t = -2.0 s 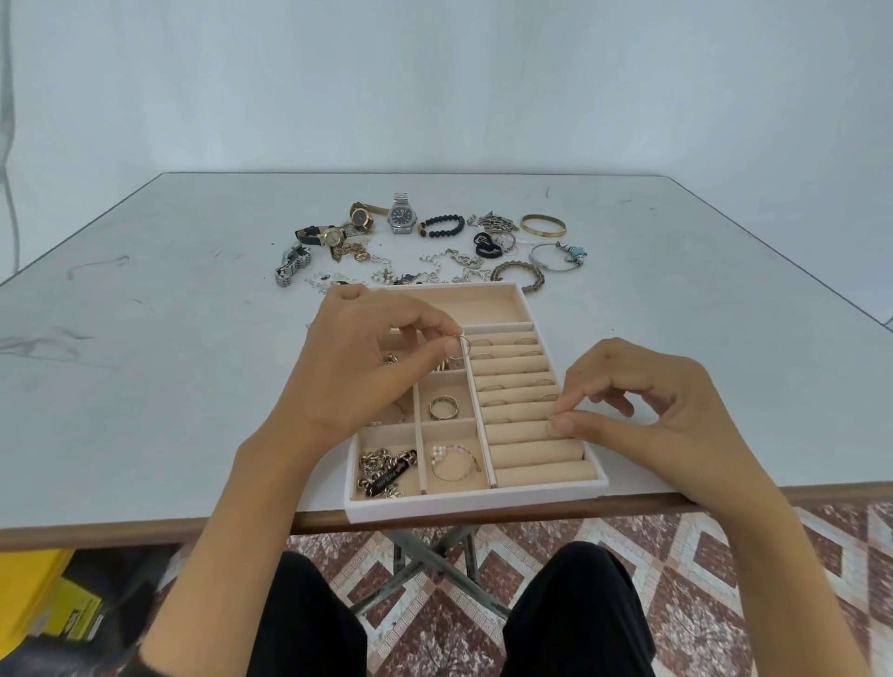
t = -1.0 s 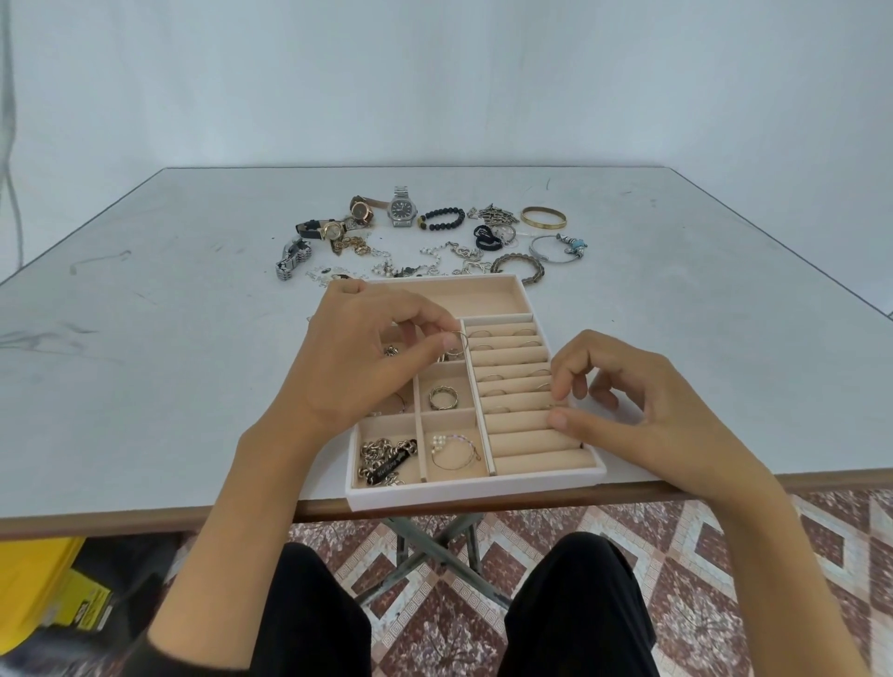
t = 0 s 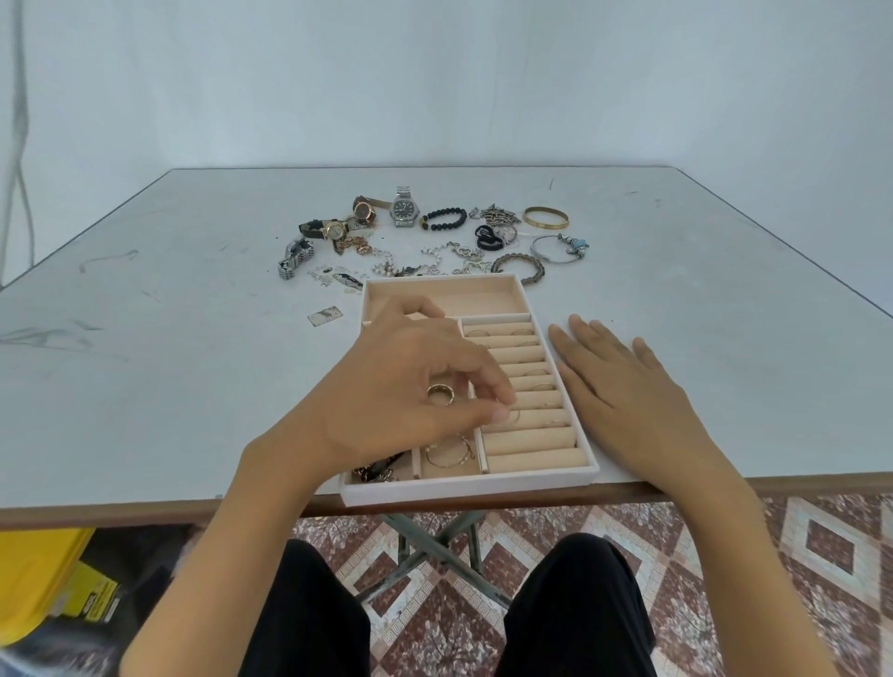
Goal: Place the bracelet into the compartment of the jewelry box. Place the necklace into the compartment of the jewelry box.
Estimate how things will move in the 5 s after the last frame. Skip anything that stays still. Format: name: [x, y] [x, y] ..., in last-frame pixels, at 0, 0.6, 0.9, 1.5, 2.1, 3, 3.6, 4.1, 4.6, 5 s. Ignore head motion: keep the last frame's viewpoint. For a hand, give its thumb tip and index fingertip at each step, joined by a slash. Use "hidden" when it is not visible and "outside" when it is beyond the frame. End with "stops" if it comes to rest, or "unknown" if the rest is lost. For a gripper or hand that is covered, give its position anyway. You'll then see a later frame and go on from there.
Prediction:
small gold chain piece: [342, 244] [342, 244] [342, 244] [342, 244] [345, 240] [326, 206] [327, 208] [330, 207] [336, 211] [341, 217]
gold chain bracelet: [360, 246] [360, 246] [360, 246] [360, 246] [360, 246] [360, 246] [349, 238] [395, 208] [408, 234] [410, 236]
left hand: [519, 409]/[516, 400] [518, 413]/[523, 416] [511, 418]/[520, 426] [506, 418]/[521, 420] [346, 252]/[358, 233] [310, 193]/[319, 197] [314, 196]/[324, 203] [319, 197]/[328, 203] [330, 206]/[338, 214] [337, 211]/[343, 218]
right hand: [559, 360]/[550, 318] [558, 358]/[549, 317] [559, 360]/[550, 316] [559, 360]/[550, 316] [559, 358]/[548, 313] [416, 217]/[406, 221] [382, 228]/[379, 233] [395, 177]/[392, 177] [412, 248]/[397, 243] [432, 236]/[404, 245]

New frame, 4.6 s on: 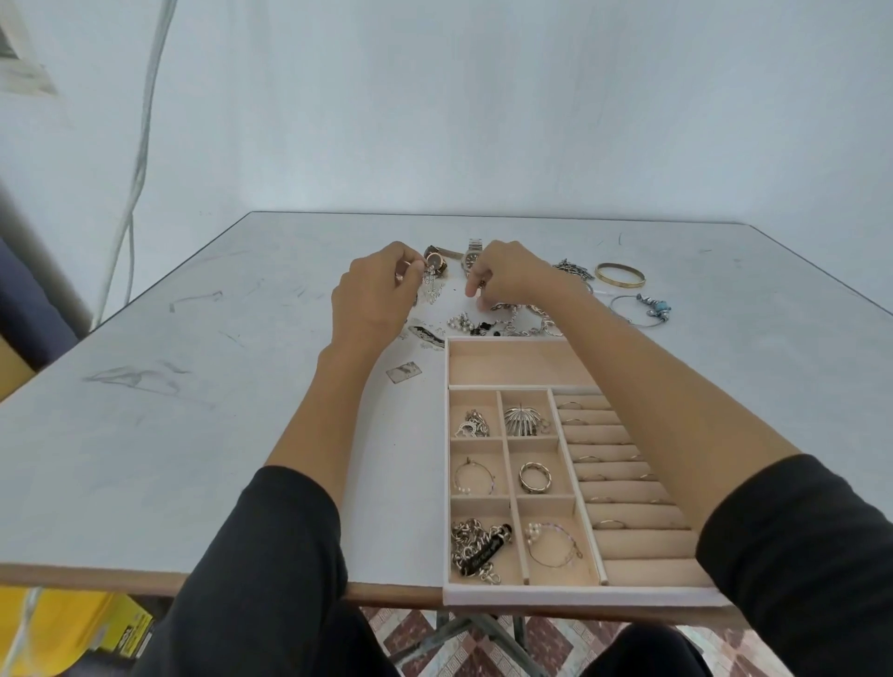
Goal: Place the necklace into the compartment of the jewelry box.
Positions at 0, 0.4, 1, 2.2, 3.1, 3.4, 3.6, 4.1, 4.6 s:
small gold chain piece: [423, 268] [427, 273] [432, 270] [485, 403] [478, 418] stops
gold chain bracelet: [484, 289] [486, 291] [503, 282] [553, 364] [547, 376] [546, 431] [544, 454] [537, 467] [531, 475]
left hand: [414, 261]/[419, 268] [420, 266]/[424, 272] [422, 258]/[428, 267] [483, 387]/[485, 398] [481, 377]/[474, 372] [421, 383]/[417, 358] stops
right hand: [486, 303]/[470, 296] [508, 292]/[478, 299] [512, 270]/[493, 262] [550, 349]/[534, 336] [538, 360]/[524, 344] [533, 420]/[517, 402] [536, 455]/[521, 437] [532, 431]/[515, 398] [531, 474]/[524, 466]

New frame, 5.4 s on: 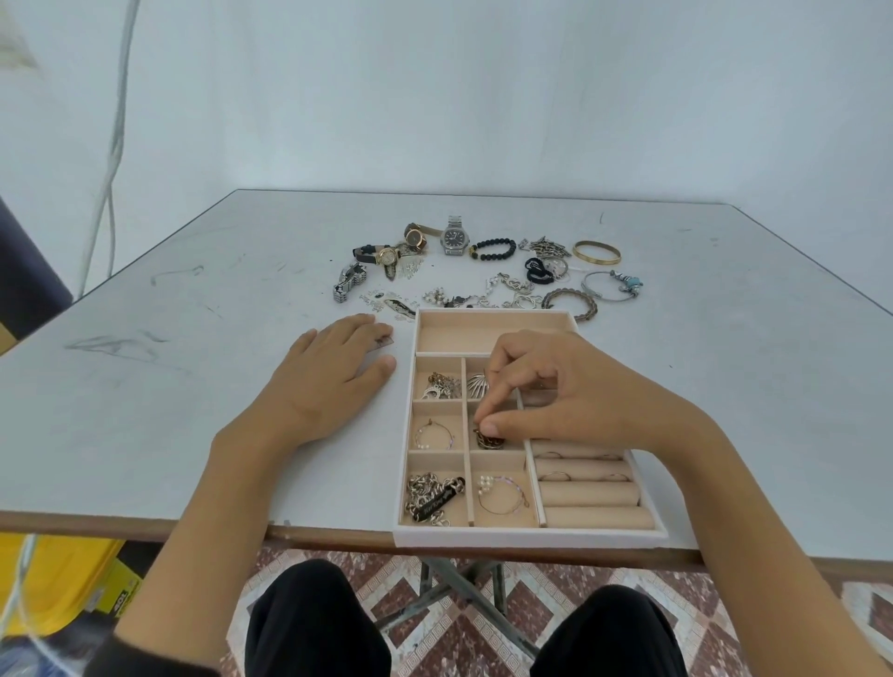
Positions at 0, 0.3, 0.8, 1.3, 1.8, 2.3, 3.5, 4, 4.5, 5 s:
pearl bracelet with black charm: [388, 303] [396, 299] [408, 293] [420, 287] [418, 287] [417, 273] [414, 258] [467, 317] [441, 357] [439, 364]
thin silver chain with black charm: [455, 300] [455, 300] [455, 300] [455, 300] [475, 297] [494, 269] [507, 311] [502, 326] [509, 333] [504, 335]
left hand: [391, 351]/[391, 330] [400, 305]/[405, 298] [422, 285]/[420, 293] [413, 253]/[406, 264] [412, 251]/[407, 260] [411, 237]/[413, 249] [429, 214]/[438, 190] [464, 263]/[482, 250] [450, 310]/[464, 295] [438, 325]/[457, 284]
right hand: [473, 427]/[471, 422] [479, 389]/[476, 392] [539, 275]/[537, 284] [485, 300]/[494, 295] [487, 297]/[498, 291] [505, 227]/[500, 235] [514, 256]/[510, 264] [506, 265]/[499, 272] stops

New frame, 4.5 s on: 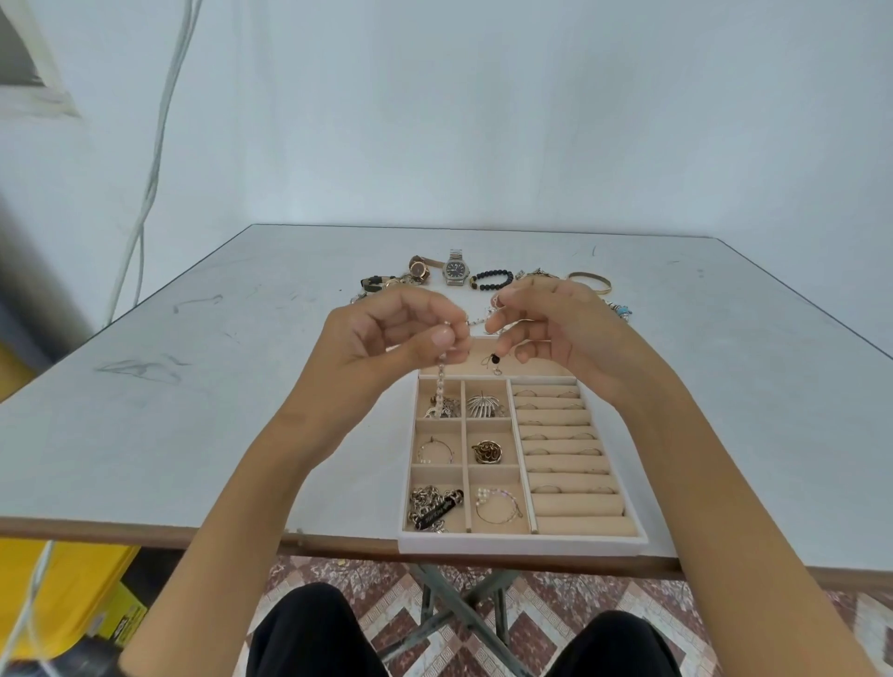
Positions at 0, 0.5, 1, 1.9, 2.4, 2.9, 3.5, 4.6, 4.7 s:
pearl bracelet with black charm: [441, 377] [439, 382] [442, 410] [441, 448] stops
thin silver chain with black charm: [495, 355] [494, 356] [495, 357] [494, 359] [493, 360] [495, 409] [496, 505] [489, 509] [488, 508]
left hand: [449, 336]/[461, 323] [439, 349]/[455, 313] [448, 368]/[456, 339] [443, 428]/[453, 428] [436, 401]/[448, 402] [396, 406]/[395, 354] stops
right hand: [497, 299]/[494, 304] [497, 299]/[493, 304] [497, 300]/[495, 306] [496, 300]/[494, 308] [495, 301]/[493, 309] [488, 361]/[483, 373] [491, 448]/[487, 461] [471, 511]/[472, 503] [472, 506]/[472, 498]

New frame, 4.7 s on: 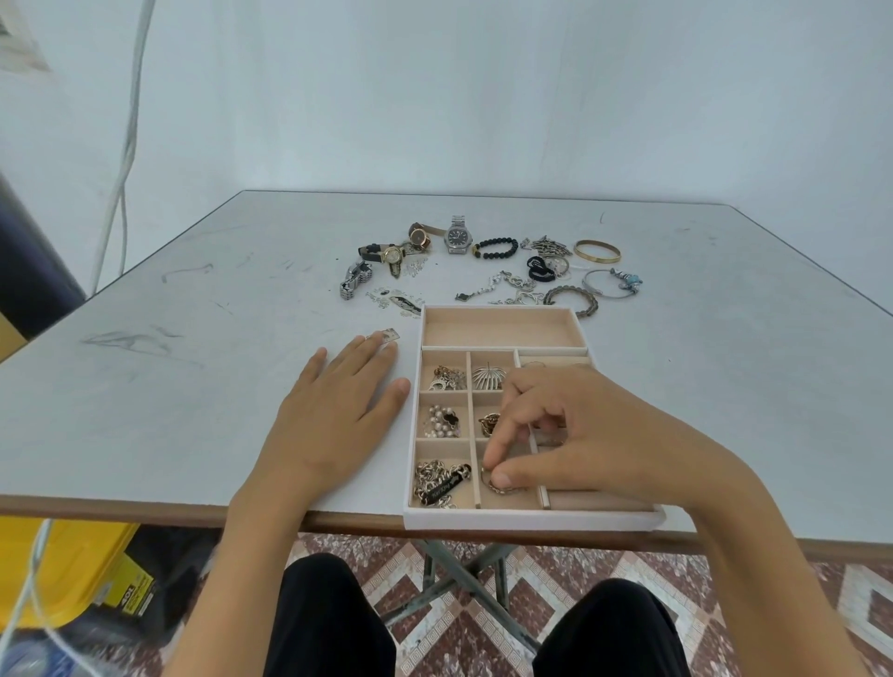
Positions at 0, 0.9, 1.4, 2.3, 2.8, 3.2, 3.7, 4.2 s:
small silver hoop bracelet: hidden [529, 296] [520, 294] [525, 263] [517, 264] [497, 287] [492, 355] [491, 370]
silver necklace with heart pendant and black bead: hidden [503, 301] [503, 301] [495, 272] [447, 233] [421, 256] [411, 259] [418, 262]
left hand: [404, 378]/[395, 331] [409, 374]/[399, 332] [444, 277]/[451, 283] [483, 260]/[481, 259] [432, 211]/[434, 211] [402, 227]/[404, 224] [399, 225]/[401, 222] [405, 231]/[407, 225]
right hand: [481, 481]/[481, 473] [541, 275]/[529, 269] [531, 297]/[517, 290] [529, 258]/[527, 255] [523, 259]/[522, 257] [498, 287]/[496, 282] [482, 357]/[481, 349] [479, 366]/[471, 354]

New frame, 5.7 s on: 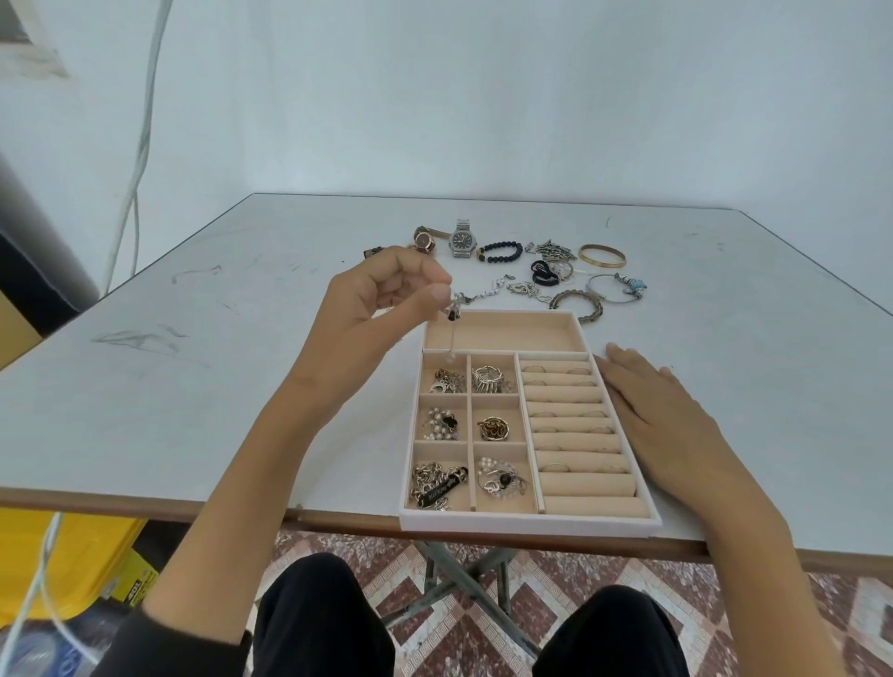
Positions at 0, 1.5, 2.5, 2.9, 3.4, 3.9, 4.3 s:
silver necklace with heart pendant and black bead: [452, 324] [494, 407] [509, 430] stops
left hand: [447, 290]/[450, 285] [502, 378]/[510, 375] [505, 420]/[492, 428] [511, 423]/[507, 422] [497, 366]/[496, 368] [474, 290]/[468, 286] [480, 295]/[468, 290]
right hand: [599, 377]/[573, 346] [601, 379]/[576, 345] [602, 378]/[577, 345] [602, 378]/[576, 346] [603, 377]/[576, 345] [597, 378]/[570, 347] [563, 291]/[552, 282]

